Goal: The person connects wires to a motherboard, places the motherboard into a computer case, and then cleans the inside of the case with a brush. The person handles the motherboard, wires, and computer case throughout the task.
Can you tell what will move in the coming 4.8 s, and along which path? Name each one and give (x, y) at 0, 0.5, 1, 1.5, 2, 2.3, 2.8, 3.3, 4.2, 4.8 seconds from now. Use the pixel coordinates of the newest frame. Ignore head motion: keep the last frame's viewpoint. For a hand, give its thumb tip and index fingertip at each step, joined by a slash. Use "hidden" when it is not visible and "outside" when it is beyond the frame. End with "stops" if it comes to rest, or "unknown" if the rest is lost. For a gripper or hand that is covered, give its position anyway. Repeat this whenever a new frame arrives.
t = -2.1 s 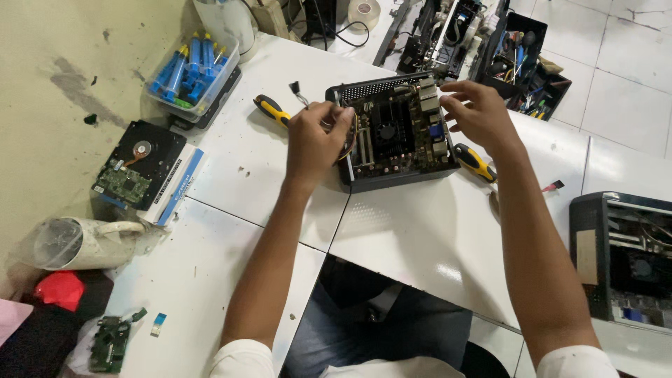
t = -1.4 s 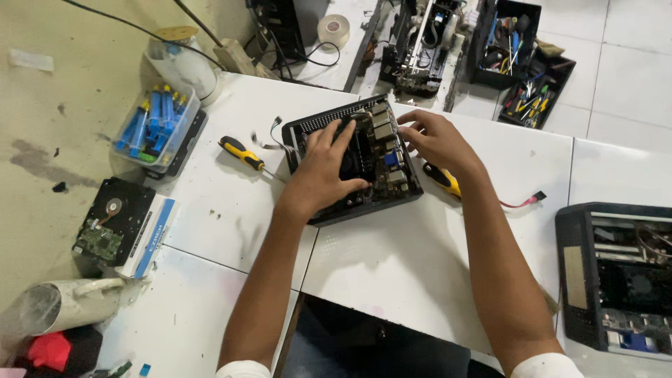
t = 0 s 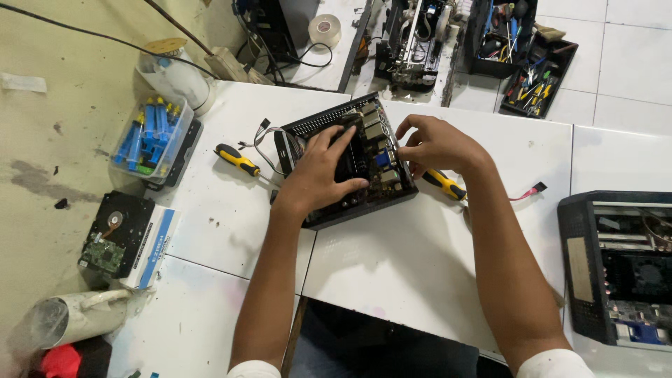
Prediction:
left hand: (366, 183)/(353, 125) (355, 192)/(354, 121) (355, 192)/(357, 139) (357, 199)/(359, 151) (362, 200)/(361, 152) (370, 202)/(362, 149) (370, 200)/(359, 149) (370, 198)/(354, 163) (369, 195)/(358, 150) (374, 198)/(359, 157)

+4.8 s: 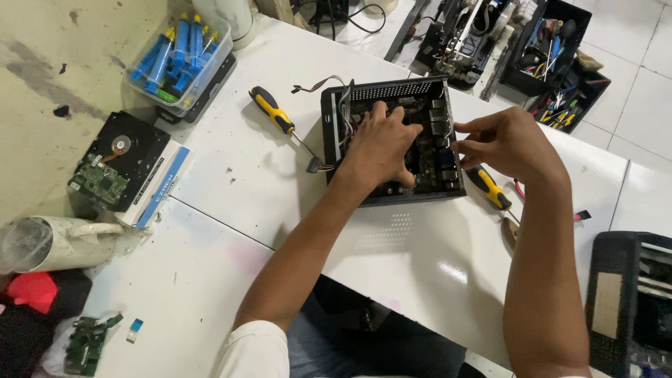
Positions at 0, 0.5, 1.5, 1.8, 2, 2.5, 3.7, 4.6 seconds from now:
black mini computer case: (393, 142) (391, 145) (420, 151) (411, 147) (408, 148) (408, 150) (408, 206) (407, 206)
motherboard with black fan: (399, 147) (398, 150) (420, 159) (411, 157) (409, 159) (409, 158) (403, 215) (403, 216)
thin grey connector cable: (327, 81) (327, 81) (327, 81) (327, 81) (327, 81) (327, 81) (482, 130) (479, 133)
left hand: (412, 186)/(408, 139) (458, 188)/(436, 120) (421, 222)/(450, 141) (447, 216)/(425, 133) (466, 205)/(429, 139) (459, 204)/(434, 136) (460, 294)/(445, 198) (459, 292)/(449, 204)
right hand: (456, 148)/(452, 137) (464, 150)/(453, 150) (475, 152)/(472, 136) (466, 167)/(469, 156) (464, 165)/(469, 154) (465, 163)/(469, 153) (474, 141)/(476, 131) (473, 143)/(475, 132)

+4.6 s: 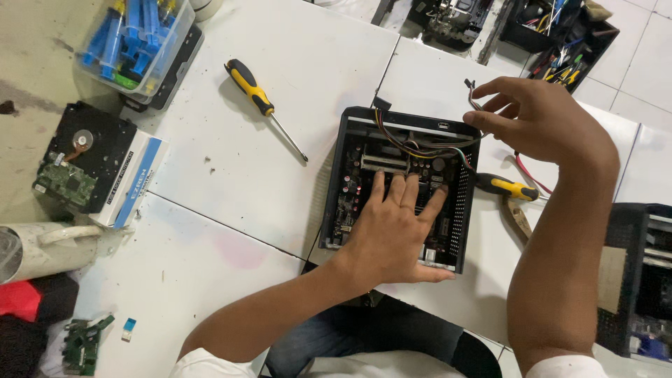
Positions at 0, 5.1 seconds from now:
thin grey connector cable: (476, 107) (492, 118)
left hand: (455, 279)/(444, 186) (293, 161)/(288, 140)

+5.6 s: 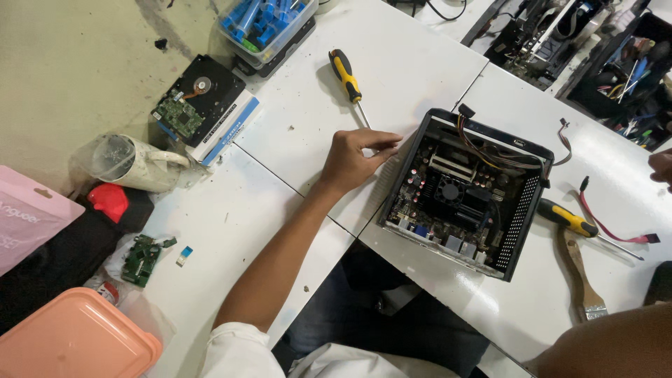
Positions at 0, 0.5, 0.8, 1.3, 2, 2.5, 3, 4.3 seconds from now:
yellow and black screwdriver: (573, 220) (573, 220) (559, 212) (594, 216) outside (644, 139) hidden (567, 160)
left hand: (397, 150)/(402, 136) (399, 150)/(402, 135) (402, 153)/(405, 137) (398, 151)/(401, 137) (455, 116)/(459, 82) (452, 123)/(449, 94) (439, 116)/(436, 78) (498, 175)/(497, 159)

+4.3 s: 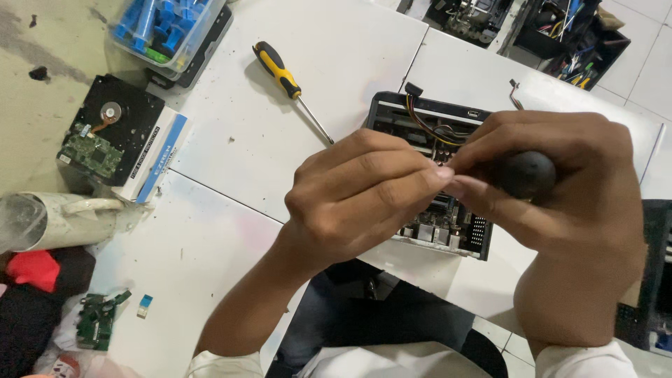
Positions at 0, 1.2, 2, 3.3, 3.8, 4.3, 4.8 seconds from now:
motherboard with black fan: (428, 215) (428, 215) (422, 187) stops
yellow and black screwdriver: (525, 176) (534, 140) (526, 133) stops
thin grey connector cable: (516, 99) (517, 109) (515, 110) (510, 92) (511, 96) (513, 99) (496, 106)
left hand: (451, 182)/(445, 170) (339, 144)/(351, 143) (412, 198)/(442, 162) (408, 197)/(464, 149) (405, 210)/(466, 148) (428, 216)/(443, 156) (441, 208)/(440, 162)
right hand: (440, 184)/(453, 180) (510, 116)/(516, 109) (503, 105)/(515, 97) (502, 94)/(512, 87) (500, 88)/(507, 78) (502, 89)/(512, 73) (493, 95)/(497, 77)

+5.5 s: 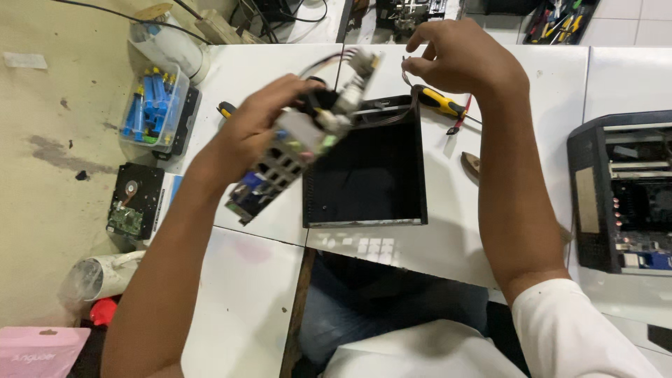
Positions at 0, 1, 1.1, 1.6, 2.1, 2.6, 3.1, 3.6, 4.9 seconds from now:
motherboard with black fan: (301, 136) (275, 254) (275, 257) (274, 243) (265, 244) stops
wooden-handled brush: (471, 167) (427, 167) (378, 163) (334, 136) (326, 153) (328, 137) (356, 155) (395, 150) (326, 157)
left hand: (311, 131)/(329, 90) (280, 273)/(266, 236) (278, 275)/(269, 238) (277, 264)/(271, 227) (361, 219)/(352, 217) (362, 228)/(356, 219) (357, 217)/(349, 228) (366, 223)/(356, 222) (366, 227)/(355, 223)
right hand: (407, 64)/(411, 57) (413, 159)/(436, 153) (367, 159)/(379, 147) (320, 143)/(317, 135) (328, 166)/(321, 162) (324, 146)/(315, 136) (353, 145)/(365, 160) (380, 152)/(390, 155) (324, 173)/(318, 165)

